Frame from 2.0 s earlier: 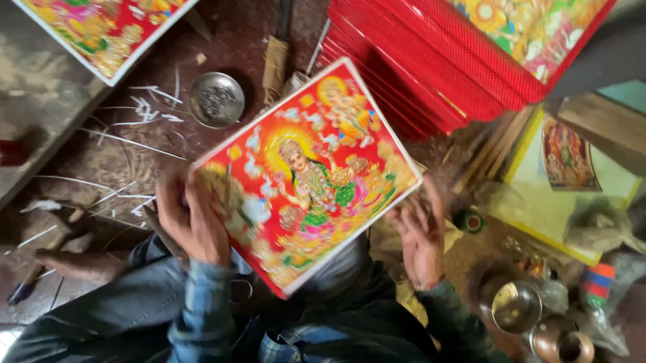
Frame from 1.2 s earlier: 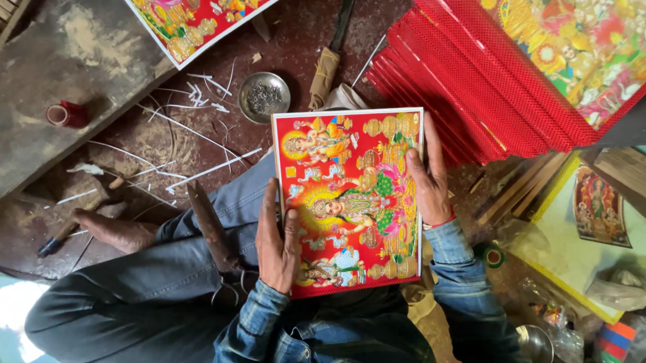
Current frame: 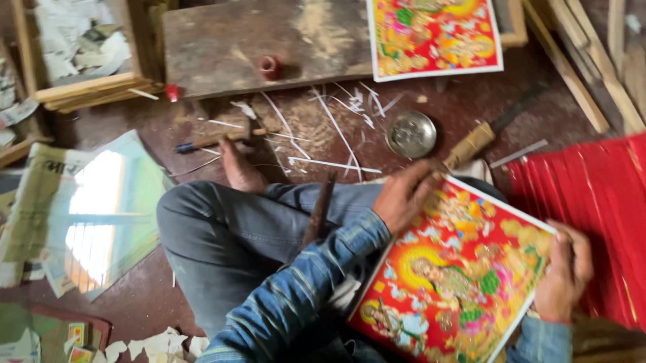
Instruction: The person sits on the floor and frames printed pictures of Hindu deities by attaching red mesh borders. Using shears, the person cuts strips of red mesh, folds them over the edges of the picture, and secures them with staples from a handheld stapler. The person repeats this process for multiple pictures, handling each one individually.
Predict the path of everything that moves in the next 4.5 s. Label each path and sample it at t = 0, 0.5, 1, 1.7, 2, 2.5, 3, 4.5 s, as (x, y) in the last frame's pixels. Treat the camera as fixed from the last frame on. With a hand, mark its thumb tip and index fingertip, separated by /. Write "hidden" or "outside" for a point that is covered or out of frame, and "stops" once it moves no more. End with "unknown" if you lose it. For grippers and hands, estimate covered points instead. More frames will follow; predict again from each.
roll of red mesh tape: (268, 68) (268, 68) (271, 59) (410, 253) (422, 270) (427, 278) (417, 223) (404, 151)
strip of red mesh tape: hidden hidden hidden hidden hidden hidden (511, 251) (516, 205)
left hand: (437, 177)/(438, 165) (413, 176)/(406, 159) (276, 72)/(271, 56) (411, 274)/(417, 256) (423, 286)/(424, 276) (425, 297)/(429, 279) (433, 240)/(441, 235) (433, 173)/(405, 159)
right hand: (560, 236)/(551, 228) (561, 234)/(545, 231) (586, 235)/(590, 221) (430, 259)/(443, 228) (453, 272)/(463, 248) (451, 286)/(463, 257) (578, 269)/(642, 287) (599, 265)/outside

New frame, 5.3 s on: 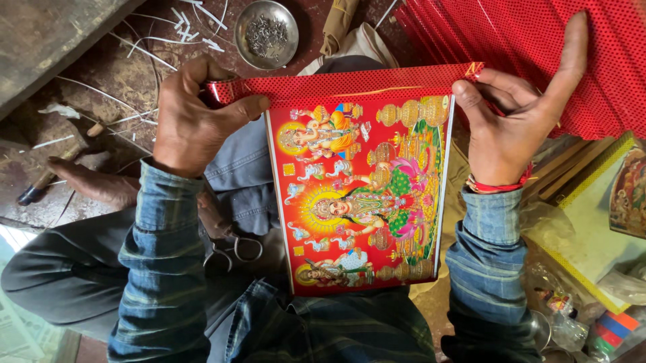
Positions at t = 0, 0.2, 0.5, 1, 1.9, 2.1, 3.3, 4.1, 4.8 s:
left hand: (263, 102)/(232, 89) (264, 101)/(233, 89) (262, 103)/(234, 89) (269, 107)/(241, 87) (262, 112)/(237, 94) (260, 113)/(238, 91) (261, 110)/(233, 95) (252, 114)/(225, 104) (250, 116)/(220, 108)
right hand: (465, 103)/(563, 53) (463, 103)/(564, 52) (466, 102)/(563, 52) (472, 109)/(565, 67) (462, 111)/(544, 65) (460, 111)/(545, 65) (453, 94)/(508, 69) (447, 65)/(451, 65) (456, 71)/(442, 58)

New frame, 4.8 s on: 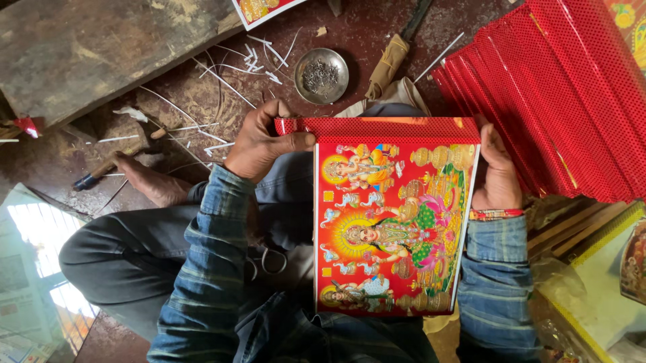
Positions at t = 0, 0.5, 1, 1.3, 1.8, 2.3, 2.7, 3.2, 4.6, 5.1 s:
red framed deity picture: (392, 226) (390, 226) (379, 225) (383, 224) (388, 223) (383, 222) (379, 231) (379, 232) (393, 219) (404, 225)
roll of red mesh tape: (287, 126) (286, 130) (284, 131) (286, 129) (288, 128) (285, 127) (287, 129) (264, 120) (117, 56) (117, 56)
strip of red mesh tape: (394, 129) (387, 132) (383, 134) (389, 128) (402, 128) (383, 127) (378, 135) (380, 128) (409, 125) (423, 128)
left hand: (308, 140)/(286, 129) (309, 145)/(282, 136) (303, 144)/(284, 133) (304, 143)/(285, 130) (307, 141)/(286, 130) (306, 143)/(283, 131) (304, 143)/(289, 132) (281, 125)/(270, 113) (332, 115)/(327, 103) (350, 127)/(348, 127)
right hand: (492, 132)/(479, 118) (498, 101)/(496, 87) (286, 79)/(297, 52) (428, 70)/(439, 61) (319, 80)/(329, 55) (491, 71)/(493, 64) (331, 125)/(326, 84) (324, 152)/(301, 110) (459, 135)/(452, 130) (495, 131)/(486, 132)

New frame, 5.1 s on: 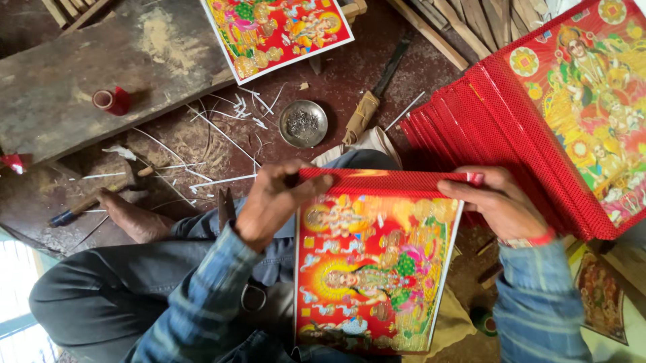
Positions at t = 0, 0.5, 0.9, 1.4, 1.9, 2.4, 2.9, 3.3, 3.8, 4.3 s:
red framed deity picture: (373, 270) (377, 303) (379, 331) (361, 361) outside outside (389, 361) (385, 356) (386, 355) (416, 350)
strip of red mesh tape: (389, 183) (398, 247) (387, 295) (370, 334) (364, 350) (366, 353) (403, 347) (394, 341) (390, 337) (416, 341)
left hand: (324, 182)/(323, 181) (311, 245)/(310, 241) (289, 296)/(280, 274) (262, 325)/(230, 274) (245, 323)/(219, 281) (240, 313)/(225, 262) outside/(333, 350) (368, 357)/(342, 327) (382, 318)/(350, 300) (472, 300)/(436, 240)
right hand: (449, 186)/(443, 185) (485, 253)/(481, 242) (478, 293)/(477, 269) (445, 320)/(489, 284) (434, 329)/(479, 301) (442, 330)/(491, 305) (470, 323)/(515, 303) (453, 328)/(504, 291) (460, 330)/(508, 297) (484, 326)/(497, 294)

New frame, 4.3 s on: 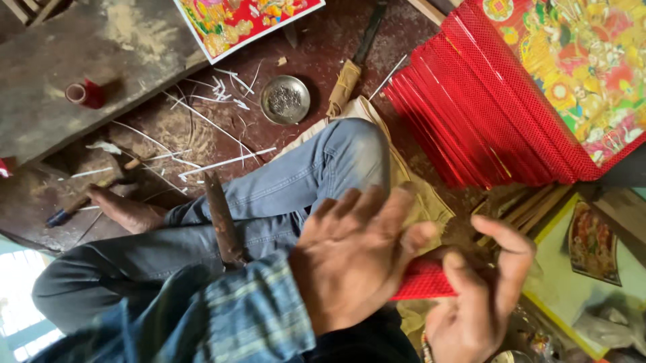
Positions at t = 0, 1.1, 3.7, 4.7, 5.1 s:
red framed deity picture: (399, 290) (338, 307) (317, 316) (310, 336) (310, 335)
strip of red mesh tape: (399, 282) (339, 297) (318, 284) (308, 327) (308, 326)
left hand: (448, 232)/(412, 181) (409, 247)/(409, 184) (275, 295)/(276, 272) outside/(174, 324) outside/(177, 328)
right hand: (466, 263)/(480, 233) (456, 319)/(443, 235) (386, 268)/(385, 255) (428, 326)/(405, 304) (440, 318)/(415, 293)

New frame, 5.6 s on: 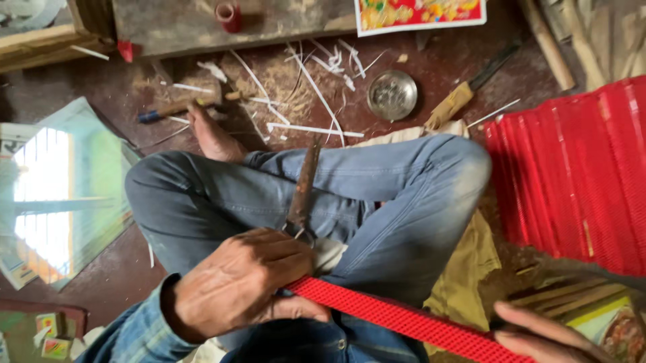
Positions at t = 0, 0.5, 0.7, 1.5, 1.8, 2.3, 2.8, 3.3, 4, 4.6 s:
red framed deity picture: (394, 323) (411, 319) (424, 313) (427, 292) (423, 287) (424, 302) (427, 296) (435, 284) (446, 283) (475, 225)
strip of red mesh tape: (394, 317) (411, 317) (426, 310) (426, 289) (418, 281) (425, 288) (424, 262) (439, 235) (457, 225) (572, 169)
left hand: (315, 327)/(303, 275) (446, 333)/(459, 297) (451, 340)/(431, 293) (570, 359)/(562, 314) (544, 353)/(500, 298) (443, 314)/(448, 260) (358, 263)/(318, 219) (457, 300)/(493, 271) (274, 188)/(286, 175) (390, 212)/(391, 186)
right hand: outside/(501, 328) outside/(507, 328) (496, 350)/(513, 316) (513, 325)/(523, 287) (514, 325)/(504, 278) (520, 332)/(507, 288) (540, 301)/(526, 262) (567, 286)/(539, 253) (579, 269)/(548, 247) (611, 245)/(608, 228)

